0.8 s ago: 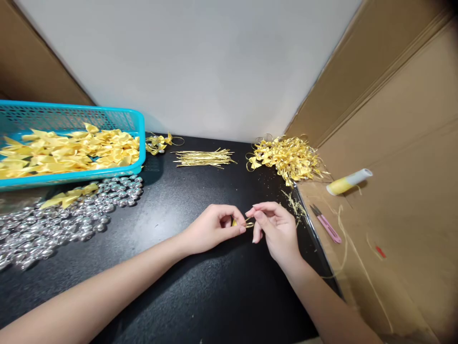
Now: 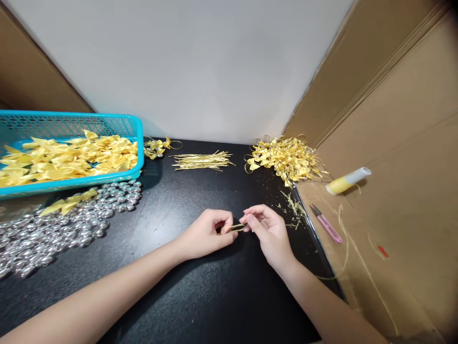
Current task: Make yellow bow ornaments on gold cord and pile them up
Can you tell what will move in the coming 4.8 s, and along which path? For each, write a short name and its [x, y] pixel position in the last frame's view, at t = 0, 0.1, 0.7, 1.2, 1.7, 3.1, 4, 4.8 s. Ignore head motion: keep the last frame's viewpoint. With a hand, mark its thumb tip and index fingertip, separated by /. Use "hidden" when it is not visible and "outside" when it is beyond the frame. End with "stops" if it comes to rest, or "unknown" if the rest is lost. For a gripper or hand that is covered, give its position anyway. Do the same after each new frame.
yellow bow ornament with gold cord: [230, 228] [224, 233] [222, 222] [227, 217] [223, 214] [226, 226] [229, 225] [230, 230]
left hand: [236, 235]/[220, 235] [236, 235]/[222, 237] [234, 225]/[227, 224] [238, 227]/[237, 228] [233, 227]/[238, 222] [234, 217]/[235, 213] [238, 227]/[236, 231] [236, 220]/[234, 226]
right hand: [245, 215]/[244, 215] [245, 216]/[244, 215] [237, 224]/[234, 228] [242, 224]/[236, 226] [243, 222]/[240, 224] [240, 226]/[235, 230] [239, 220]/[238, 225] [240, 232]/[242, 244]

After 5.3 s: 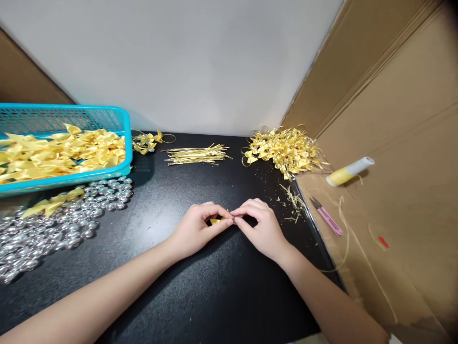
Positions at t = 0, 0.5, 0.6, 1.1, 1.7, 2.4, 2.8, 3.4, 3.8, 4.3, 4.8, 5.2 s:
yellow bow ornament with gold cord: [218, 221] [228, 219] [229, 219] [225, 215] [222, 218] [220, 217] [220, 215] [230, 226] [232, 236] stops
left hand: [233, 222]/[233, 223] [231, 219]/[233, 223] [231, 218]/[233, 221] [229, 212]/[221, 204] [232, 217]/[229, 211] [232, 215]/[222, 210] [228, 215]/[219, 213] [237, 221]/[222, 211] [238, 231]/[222, 217] [236, 236]/[222, 219] stops
right hand: [235, 217]/[231, 219] [237, 214]/[236, 219] [237, 213]/[236, 219] [237, 212]/[236, 216] [237, 210]/[237, 215] [234, 213]/[234, 215] [236, 211]/[236, 217] [234, 213]/[232, 218] [230, 220]/[228, 225] [228, 224]/[225, 224] [234, 222]/[234, 227] [230, 223]/[230, 228]

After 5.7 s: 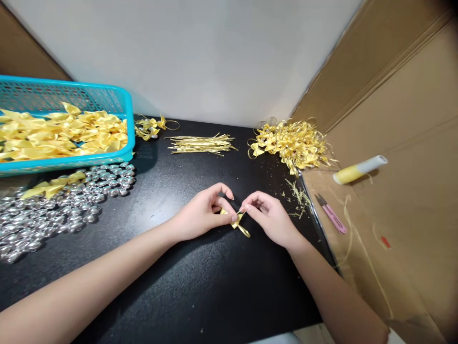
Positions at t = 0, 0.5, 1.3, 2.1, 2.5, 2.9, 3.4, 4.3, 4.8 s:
yellow bow ornament with gold cord: [235, 220] [221, 215] [233, 218] [249, 216] [241, 220] [246, 215] [242, 213] [242, 214] [246, 215]
pink thread snips: [331, 214] [331, 214] [332, 210] [266, 199] [262, 198] [271, 192] [265, 198] [264, 198] [269, 198]
left hand: [239, 217]/[231, 202] [231, 216]/[232, 212] [259, 196]/[253, 200] [254, 183]/[253, 192] [252, 182]/[258, 189] [245, 195]/[254, 187] [241, 196]/[252, 186] [244, 195]/[252, 186] [254, 201]/[249, 203]
right hand: [243, 207]/[245, 209] [253, 204]/[252, 201] [327, 208]/[329, 214] [271, 198]/[268, 208] [262, 194]/[260, 211] [274, 191]/[270, 205] [263, 200]/[265, 203] [263, 200]/[266, 205] [267, 199]/[269, 205]

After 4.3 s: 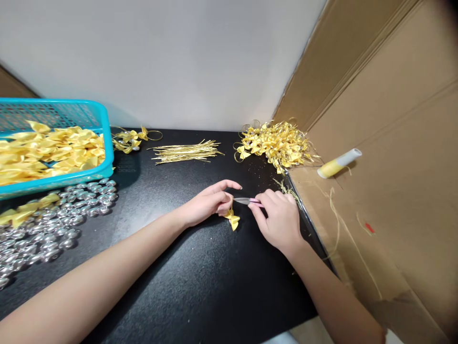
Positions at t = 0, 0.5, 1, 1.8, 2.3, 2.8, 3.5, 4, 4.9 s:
pink thread snips: [252, 201] [256, 200] [256, 200] [253, 206] [250, 205] [256, 200] [256, 204] [265, 206] [262, 207]
left hand: [232, 200]/[240, 190] [243, 205]/[238, 206] [244, 206]/[239, 208] [237, 195]/[237, 195] [237, 198]/[236, 194] [236, 196]/[235, 193] [242, 204]/[241, 200] [240, 198]/[236, 204] [244, 202]/[240, 207]

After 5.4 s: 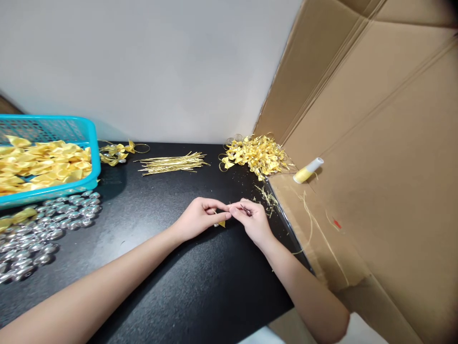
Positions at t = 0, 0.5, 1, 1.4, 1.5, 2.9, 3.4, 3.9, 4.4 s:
pink thread snips: [245, 209] [244, 212] [247, 207] [257, 192] [269, 196] [294, 206] [295, 212] stops
left hand: [231, 215]/[231, 214] [231, 216]/[231, 216] [230, 217]/[227, 221] [229, 218]/[227, 222] [228, 217]/[226, 221] [230, 224]/[228, 229] stops
right hand: [229, 208]/[226, 211] [227, 209]/[222, 213] [230, 207]/[227, 207] [255, 196]/[253, 194] [270, 200]/[268, 196] [290, 205]/[290, 207] [317, 203]/[316, 205] stops

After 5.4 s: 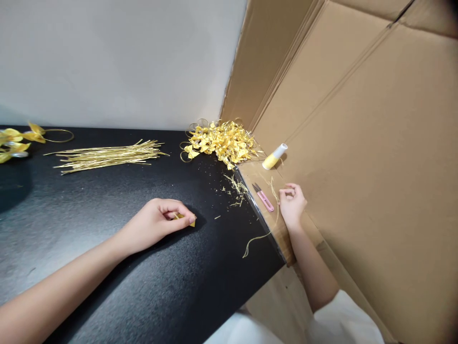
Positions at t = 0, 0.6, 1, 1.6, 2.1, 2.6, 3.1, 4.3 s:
yellow bow ornament with gold cord: [185, 220] [186, 222] [172, 218] [179, 223] [179, 215] [186, 204] [172, 203] [172, 208]
left hand: [195, 220]/[194, 225] [195, 217]/[193, 221] [182, 198]/[181, 206] [178, 187]/[191, 196] [187, 205]/[186, 205] [187, 204]/[184, 190] [181, 203]/[184, 197] [188, 207]/[186, 202]
right hand: [281, 191]/[285, 186] [263, 179]/[260, 180] [188, 198]/[186, 198] [182, 207]/[179, 214] [194, 200]/[191, 206] [196, 202]/[195, 211] [197, 202]/[197, 210] [190, 206]/[190, 206]

